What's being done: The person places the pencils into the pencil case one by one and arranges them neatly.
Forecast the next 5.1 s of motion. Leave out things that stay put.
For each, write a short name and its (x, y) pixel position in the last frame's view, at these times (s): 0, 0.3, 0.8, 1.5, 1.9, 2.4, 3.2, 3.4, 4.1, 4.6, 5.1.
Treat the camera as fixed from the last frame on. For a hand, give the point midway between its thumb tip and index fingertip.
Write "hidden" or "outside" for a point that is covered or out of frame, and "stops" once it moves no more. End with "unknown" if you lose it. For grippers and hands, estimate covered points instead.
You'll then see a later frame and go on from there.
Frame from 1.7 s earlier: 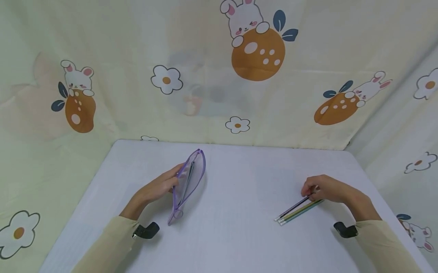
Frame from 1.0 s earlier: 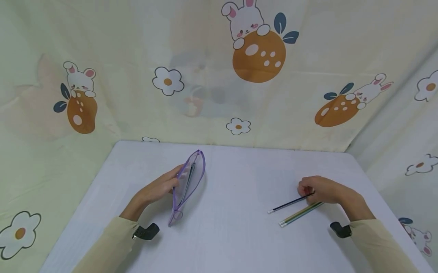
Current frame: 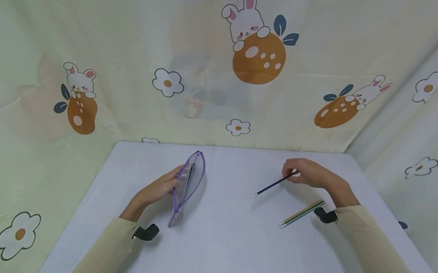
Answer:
dark navy pencil: (276, 184) (262, 174) (246, 168) (217, 170) (204, 174) (195, 182) hidden hidden hidden hidden hidden
right hand: (292, 179) (280, 172) (262, 165) (237, 160) (225, 161) (213, 165) (217, 165) (228, 166) (274, 180) (301, 193) (311, 203)

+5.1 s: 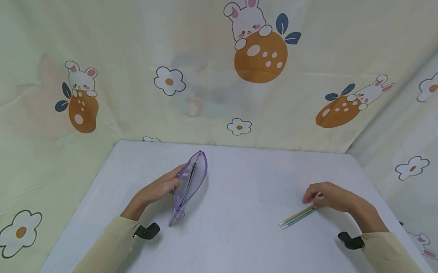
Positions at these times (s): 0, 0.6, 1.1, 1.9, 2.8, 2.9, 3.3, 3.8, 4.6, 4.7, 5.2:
yellow pencil: (301, 212) (296, 210) (293, 207) (270, 184) (237, 170) (234, 169) (222, 164) (208, 168) (194, 183) (194, 185) (191, 189)
right hand: (312, 203) (313, 201) (310, 199) (287, 177) (257, 160) (253, 158) (242, 153) (228, 153) (213, 165) (212, 167) (208, 172)

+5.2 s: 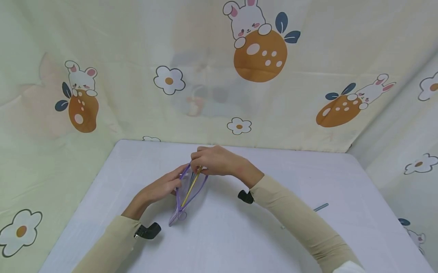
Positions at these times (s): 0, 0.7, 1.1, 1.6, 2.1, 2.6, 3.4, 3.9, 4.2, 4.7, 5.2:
teal pencil: (321, 207) (321, 207) (321, 207) (321, 207) (321, 207) (305, 216) (303, 212) (295, 204) (286, 198) (269, 185) (248, 173)
right hand: (208, 172) (239, 172) (261, 179) (284, 189) (305, 200) (316, 207) (318, 206) (312, 197) (304, 190) (287, 178) (268, 167)

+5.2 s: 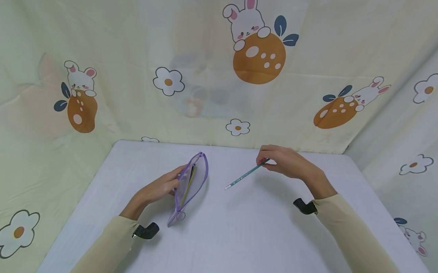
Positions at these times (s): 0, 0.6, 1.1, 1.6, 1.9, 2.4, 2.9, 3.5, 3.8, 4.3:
purple mesh pencil case: (190, 188) (190, 188) (191, 188) (191, 188) (191, 189) (190, 189) (191, 189) (194, 191) (196, 192) (199, 198)
teal pencil: (247, 174) (226, 169) (211, 170) (197, 177) (195, 183) (192, 188) hidden hidden hidden hidden
left hand: (193, 173) (194, 172) (194, 173) (195, 173) (195, 173) (195, 172) (195, 173) (199, 174) (202, 175) (220, 187)
right hand: (267, 167) (246, 159) (231, 157) (217, 161) (212, 166) (208, 172) (215, 167) (231, 166) (239, 166) (252, 167)

